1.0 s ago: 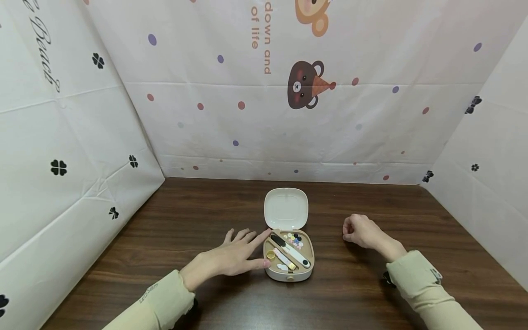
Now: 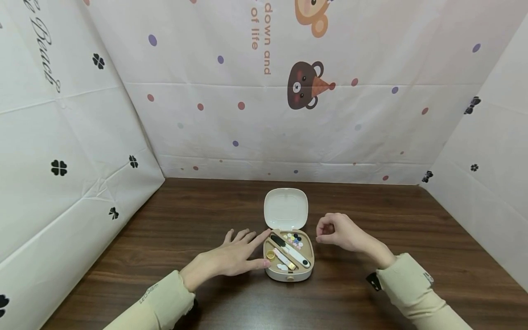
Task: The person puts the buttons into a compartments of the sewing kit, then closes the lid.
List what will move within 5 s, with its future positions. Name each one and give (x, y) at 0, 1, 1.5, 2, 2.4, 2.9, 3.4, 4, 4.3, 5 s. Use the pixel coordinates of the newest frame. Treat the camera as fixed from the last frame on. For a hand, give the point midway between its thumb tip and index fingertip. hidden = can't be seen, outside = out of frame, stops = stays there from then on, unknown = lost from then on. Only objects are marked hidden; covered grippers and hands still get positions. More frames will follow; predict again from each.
small purple button: (317, 239) (303, 241) stops
right hand: (322, 241) (307, 243) (307, 243) (313, 236) (332, 231) (351, 239) (355, 242) stops

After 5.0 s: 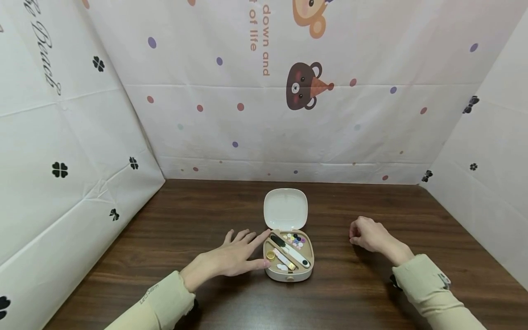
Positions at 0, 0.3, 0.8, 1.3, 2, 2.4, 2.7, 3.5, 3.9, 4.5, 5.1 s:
small dark red button: hidden hidden (350, 241) (342, 242) (312, 247) (304, 250) stops
right hand: (355, 244) (355, 244) (355, 245) (347, 244) (317, 247) (308, 252) (307, 253) (311, 209) (311, 196) (310, 197) (306, 207)

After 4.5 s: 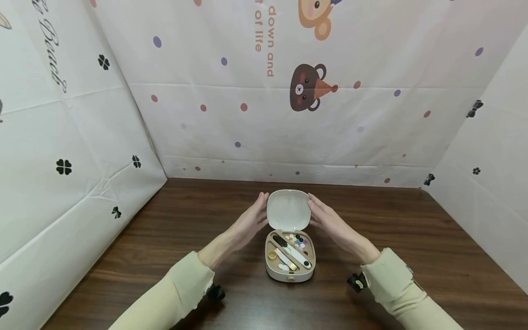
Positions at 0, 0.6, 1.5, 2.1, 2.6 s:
right hand: (312, 198) (308, 208) (306, 245) (304, 250) (301, 250)

